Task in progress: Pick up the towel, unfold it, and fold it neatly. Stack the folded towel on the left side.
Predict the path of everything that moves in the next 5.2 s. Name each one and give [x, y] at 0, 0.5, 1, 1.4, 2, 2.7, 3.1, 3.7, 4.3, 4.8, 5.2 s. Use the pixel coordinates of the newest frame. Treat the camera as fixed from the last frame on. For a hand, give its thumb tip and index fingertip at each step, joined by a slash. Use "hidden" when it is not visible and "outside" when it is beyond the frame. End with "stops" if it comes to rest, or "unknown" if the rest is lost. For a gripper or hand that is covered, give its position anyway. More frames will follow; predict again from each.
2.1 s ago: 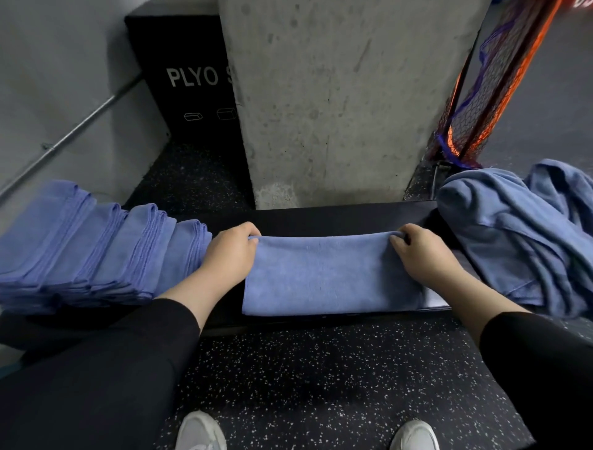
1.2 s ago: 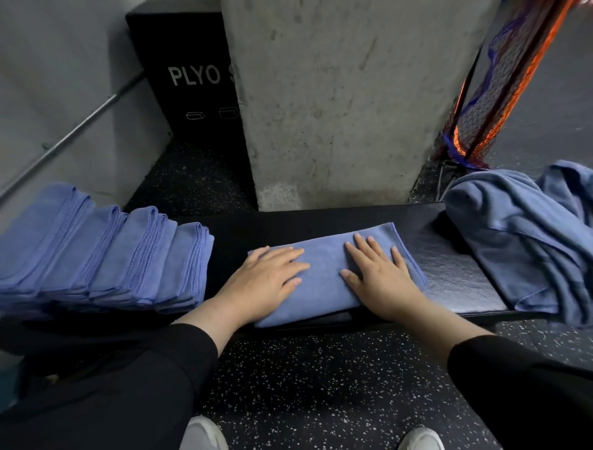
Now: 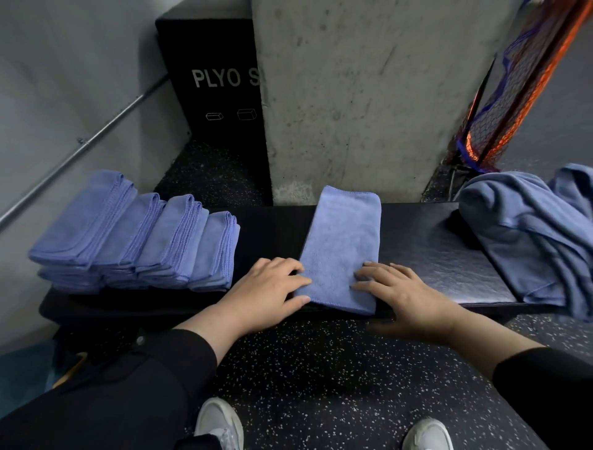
blue towel: [341, 251] [348, 253] [342, 267] [340, 269] [340, 270] [341, 267] [335, 260] [340, 257] [302, 231] [195, 210] [144, 214]
left hand: [310, 295]/[313, 277] [313, 281]/[307, 285] [312, 243]/[322, 237] [315, 245]/[311, 219] [320, 268]/[322, 247] [324, 274]/[312, 273] [318, 248]/[312, 235] [327, 275]/[321, 235] [279, 237]/[268, 225] [138, 230]/[124, 217] [74, 241]/[75, 233]
right hand: [368, 325]/[354, 288] [377, 267]/[386, 279] [383, 243]/[381, 249] [373, 241]/[385, 234] [365, 269]/[357, 255] [363, 285]/[368, 269] [363, 248]/[365, 242] [366, 270]/[354, 241] [319, 198]/[310, 208] [188, 179]/[189, 184] [125, 178]/[139, 190]

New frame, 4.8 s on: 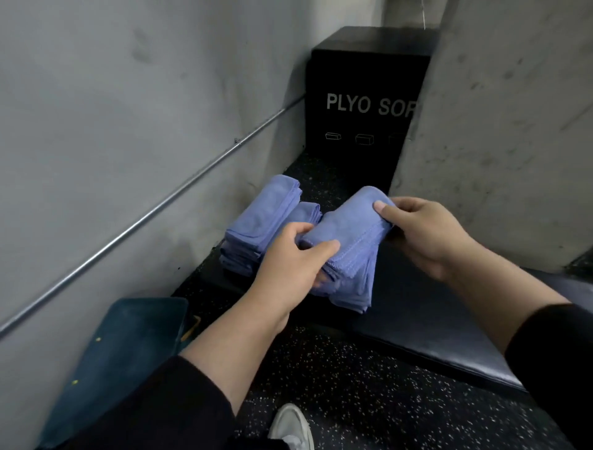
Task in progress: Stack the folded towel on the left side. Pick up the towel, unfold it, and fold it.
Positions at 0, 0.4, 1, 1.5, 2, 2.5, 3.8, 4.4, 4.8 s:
blue towel: [350, 229] [296, 219] stops
blue towel: hidden hidden hidden hidden hidden hidden outside [552, 271] [528, 269]
left hand: [335, 242]/[320, 226] [277, 235]/[275, 228] [362, 219]/[365, 208] [554, 291]/[546, 280] [586, 321]/[576, 309] outside/[587, 305] outside [532, 224]/[511, 246] [534, 230]/[535, 240]
right hand: [377, 204]/[370, 208] [307, 188]/[312, 200] [388, 196]/[386, 196] outside outside outside outside outside/[592, 219] [542, 243]/[537, 222]

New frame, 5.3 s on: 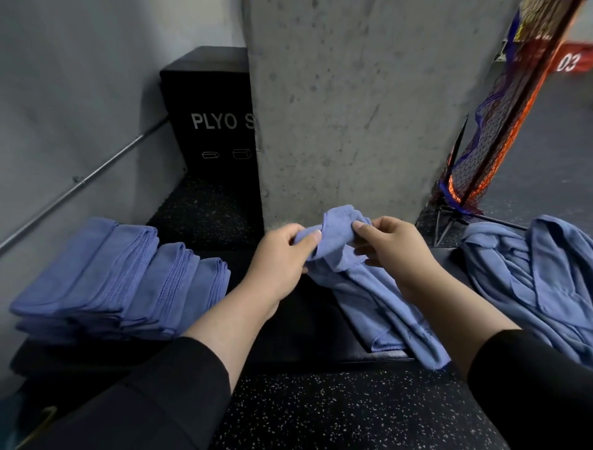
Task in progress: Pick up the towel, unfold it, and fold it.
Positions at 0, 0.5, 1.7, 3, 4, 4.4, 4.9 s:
blue towel: [335, 252] [327, 258] [313, 245] [312, 284] [362, 301] [356, 295] [344, 295]
blue towel: [403, 315] [402, 317] [411, 317] [407, 251] [409, 250] [524, 218] [501, 285]
left hand: [317, 235]/[311, 250] [306, 226]/[307, 238] [252, 180]/[265, 195] [284, 232]/[270, 251] [379, 230]/[394, 232] [360, 303]/[359, 286] [314, 303]/[307, 271]
right hand: [355, 223]/[361, 239] [338, 248]/[344, 243] [359, 224]/[372, 205] [449, 219]/[434, 228] [419, 247]/[420, 240] [574, 211]/[582, 183] [420, 267]/[429, 254]

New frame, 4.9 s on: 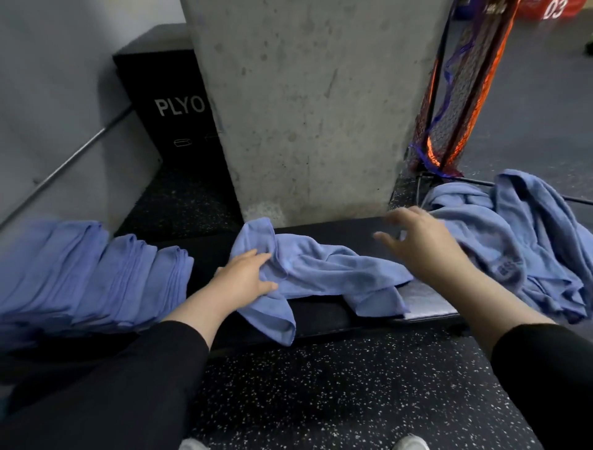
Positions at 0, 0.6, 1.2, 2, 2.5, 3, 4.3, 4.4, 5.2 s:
blue towel: [308, 271] [288, 273] [288, 269] [289, 265] [274, 270] [288, 260] [313, 282] [312, 278] [302, 283]
left hand: [276, 282]/[270, 251] [268, 326]/[269, 294] [226, 261]/[236, 259] [253, 240]/[256, 257] [145, 206]/[149, 224] [189, 184]/[198, 197] [271, 283]/[265, 281] [266, 273]/[257, 277] [279, 269]/[280, 256]
right hand: [375, 235]/[386, 221] [280, 268]/[275, 262] [313, 241]/[303, 236] [299, 197]/[302, 203] [390, 130]/[389, 134] [355, 151]/[356, 159] [324, 247]/[332, 253] [333, 241]/[339, 244] [326, 252]/[325, 242]

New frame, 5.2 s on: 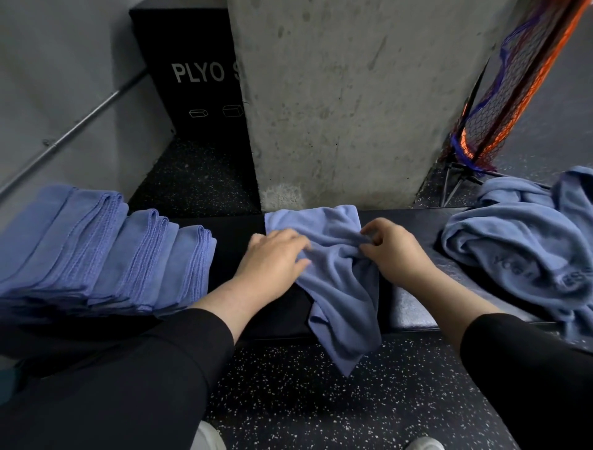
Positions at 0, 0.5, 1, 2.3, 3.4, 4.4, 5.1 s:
blue towel: [335, 276] [336, 269] [328, 273] [337, 238] [323, 140] [338, 269] [330, 280]
left hand: [313, 259]/[313, 245] [317, 258]/[312, 270] [318, 272]/[316, 268] [259, 215]/[245, 221] [223, 60]/[233, 87] [258, 291]/[238, 311] [233, 220]/[234, 245]
right hand: [364, 245]/[363, 233] [334, 285]/[346, 276] [335, 294]/[340, 281] [423, 234]/[419, 237] [433, 46]/[422, 69] [431, 300]/[439, 314] [417, 226]/[412, 240]

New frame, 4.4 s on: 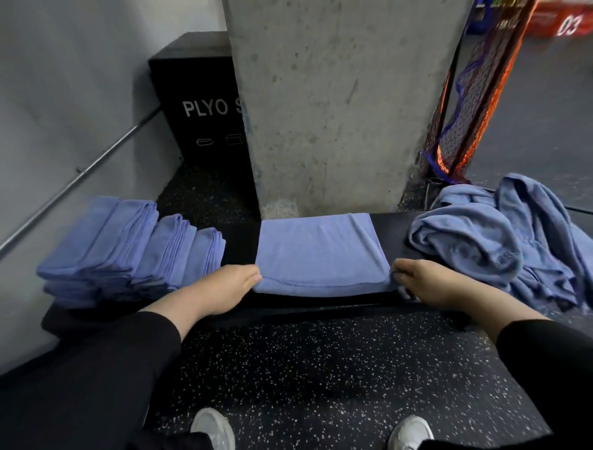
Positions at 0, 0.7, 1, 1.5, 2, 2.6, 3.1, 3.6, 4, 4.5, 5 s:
blue towel: [321, 254] [315, 264] [315, 266] [320, 285] [321, 276] [320, 277] [321, 285] [322, 282] [323, 285] [322, 284] [321, 253]
left hand: [260, 274]/[245, 288] [240, 220]/[241, 238] [262, 230]/[259, 241] [264, 258]/[255, 271] [248, 220]/[258, 234] [272, 244]/[268, 248] [267, 252]/[264, 257] [258, 231]/[257, 237] [259, 234]/[263, 227] [262, 241]/[262, 243] [234, 192]/[221, 204]
right hand: [394, 276]/[399, 285] [381, 220]/[378, 232] [362, 228]/[366, 238] [375, 258]/[384, 269] [393, 217]/[388, 229] [364, 230]/[366, 242] [380, 241]/[382, 254] [373, 225]/[373, 234] [365, 232]/[368, 223] [367, 242]/[368, 238] [400, 181]/[412, 187]

